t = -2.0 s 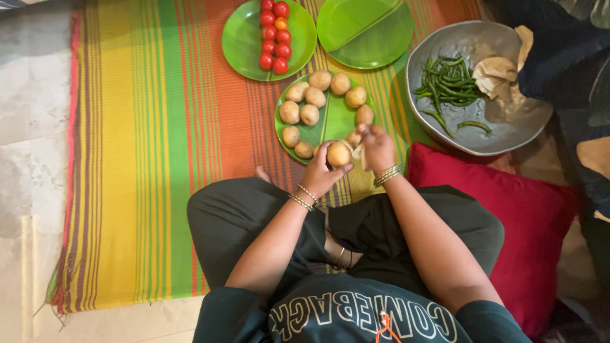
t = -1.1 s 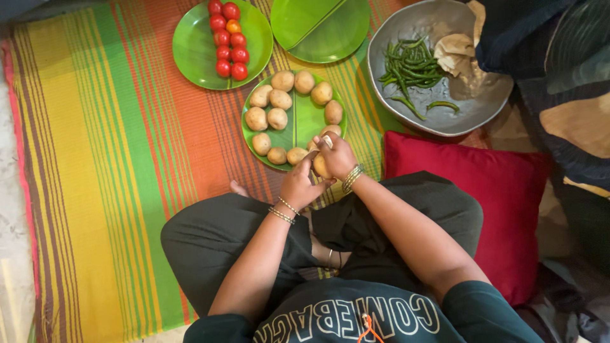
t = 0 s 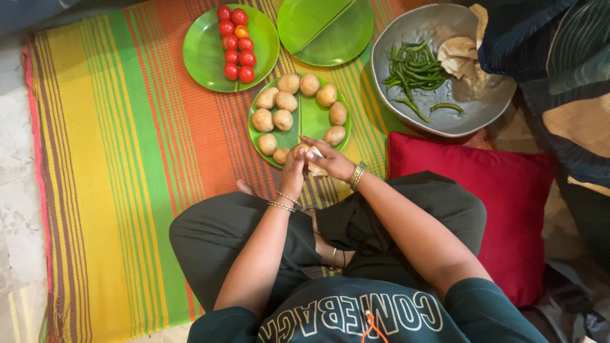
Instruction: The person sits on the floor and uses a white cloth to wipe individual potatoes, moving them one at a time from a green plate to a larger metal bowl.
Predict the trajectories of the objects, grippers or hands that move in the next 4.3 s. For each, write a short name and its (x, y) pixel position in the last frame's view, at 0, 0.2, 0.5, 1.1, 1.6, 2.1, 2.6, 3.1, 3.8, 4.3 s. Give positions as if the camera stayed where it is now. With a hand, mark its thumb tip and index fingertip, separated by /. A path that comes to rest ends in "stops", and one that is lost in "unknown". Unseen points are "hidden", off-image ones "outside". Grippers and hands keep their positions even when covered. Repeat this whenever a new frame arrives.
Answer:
left hand: (299, 149)/(307, 145) (303, 152)/(312, 142) (299, 148)/(317, 147) (300, 150)/(312, 163) (324, 165)/(324, 167) (314, 165)/(318, 161) (315, 162)/(309, 144) (298, 157)/(315, 156) (303, 160)/(309, 167) (296, 152)/(309, 161)
right hand: (307, 154)/(301, 137) (312, 148)/(310, 143) (325, 135)/(321, 140) (308, 154)/(312, 144) (318, 143)/(320, 151) (309, 156)/(309, 155) (314, 147)/(315, 147) (318, 141)/(315, 142) (309, 152)/(311, 158) (310, 168)/(307, 147)

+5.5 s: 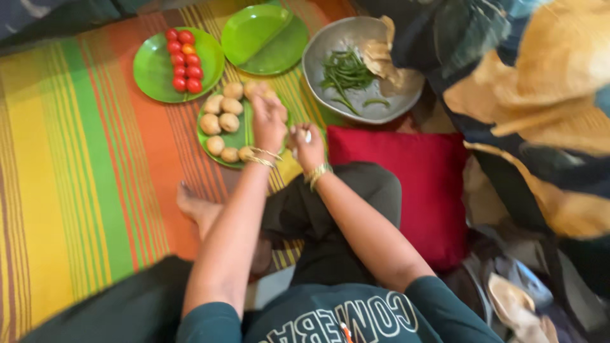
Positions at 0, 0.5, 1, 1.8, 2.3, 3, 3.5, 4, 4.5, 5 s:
light brown potato: hidden (289, 139) (273, 132) (250, 131) (255, 140) (236, 147) (238, 167) (232, 156) (234, 151) (239, 153)
small white cloth: (307, 136) (295, 150) (283, 140) (262, 135) (264, 145) (254, 149) (261, 163) (258, 160) (253, 157) (249, 155)
left hand: (277, 105)/(267, 88) (284, 78)/(280, 67) (232, 35)/(237, 23) (176, 129)/(182, 121) (214, 55)/(218, 44) (232, 152)/(229, 130) (228, 160)/(234, 160) (233, 149)/(248, 158) (236, 151)/(245, 144) (232, 148)/(237, 163)
right hand: (295, 130)/(296, 129) (296, 125)/(287, 129) (281, 118)/(272, 120) (248, 129)/(252, 121) (252, 141)/(255, 132) (248, 142)/(247, 140) (260, 160)/(254, 166) (215, 148)/(227, 139) (248, 142)/(242, 145) (245, 142)/(243, 142)

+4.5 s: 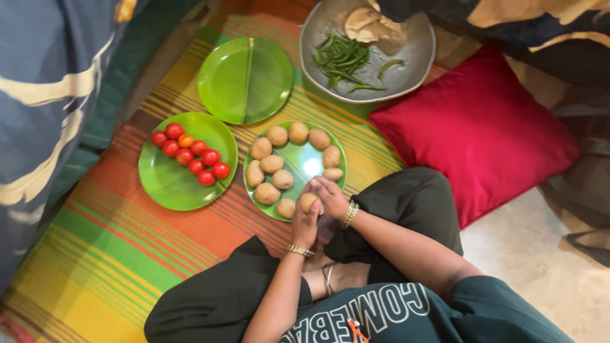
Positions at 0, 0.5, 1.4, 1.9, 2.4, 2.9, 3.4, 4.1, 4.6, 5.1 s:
light brown potato: (309, 202) (311, 198) (317, 198) (340, 201) (388, 264) outside (552, 295) (357, 168) (306, 183) (320, 193)
small white cloth: (328, 192) (325, 193) (329, 199) (352, 207) (404, 281) outside (545, 341) (376, 192) (320, 175) (329, 182)
left hand: (317, 202)/(310, 186) (300, 199)/(311, 208) (306, 200)/(314, 207) (288, 201)/(266, 200) (317, 216)/(314, 208) (350, 248)/(345, 241) (386, 296)/(380, 277) (341, 281)/(337, 279) (311, 181)/(304, 187) (308, 186)/(318, 183)
right hand: (313, 182)/(308, 190) (313, 185)/(308, 186) (321, 177)/(313, 185) (331, 208)/(338, 187) (384, 276)/(389, 243) outside (586, 331)/(559, 261) (364, 153)/(349, 154) (309, 169)/(306, 173) (321, 169)/(318, 174)

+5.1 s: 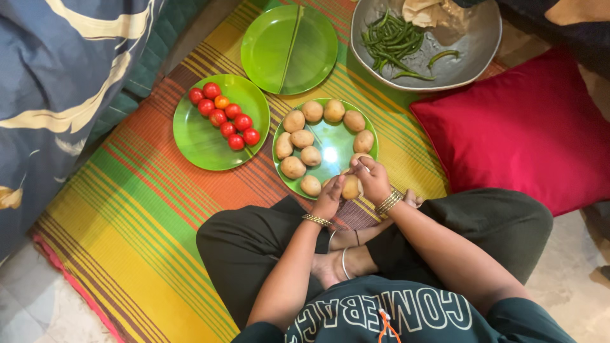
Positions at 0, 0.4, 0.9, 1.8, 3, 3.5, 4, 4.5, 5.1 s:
light brown potato: (350, 187) (345, 173) (349, 178) (340, 178) (345, 172) (329, 133) (323, 133) stops
small white cloth: (360, 177) (357, 167) (353, 181) (348, 194) (359, 188) (340, 145) (362, 158) (385, 171) (376, 176)
green plate with tomatoes: (221, 122) (221, 122) (221, 122) (221, 122) (221, 122) (221, 122) (221, 122) (222, 126) (205, 135)
left hand: (340, 178)/(349, 176) (351, 180)/(345, 166) (364, 195)/(346, 168) (328, 171)/(329, 172) (339, 179)/(336, 164) (214, 164)/(202, 161) (212, 172)/(209, 172) (221, 165)/(225, 163) (209, 173)/(218, 172)
right hand: (354, 163)/(351, 168) (347, 163)/(352, 158) (350, 161)/(347, 166) (337, 178)/(339, 166) (353, 166)/(348, 164) (320, 140)/(337, 129) (322, 137)/(334, 128) (375, 162)/(391, 149) (371, 167)/(376, 166)

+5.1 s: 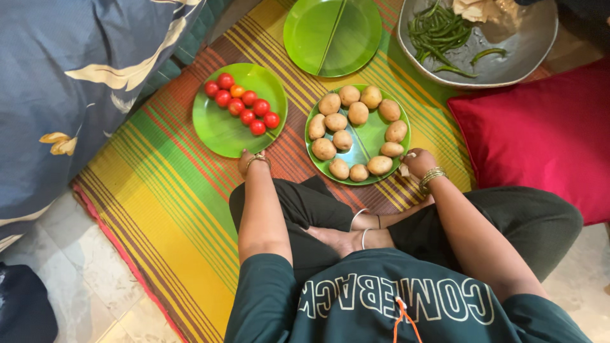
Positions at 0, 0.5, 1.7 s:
small white cloth: (405, 168) (398, 168) (401, 179)
green plate with tomatoes: (240, 111) (218, 122) (223, 131)
left hand: (241, 148)/(249, 148) (243, 146)/(251, 140) (314, 64)/(311, 81)
right hand: (401, 158)/(406, 157) (393, 158)/(404, 154) (393, 162)/(389, 177)

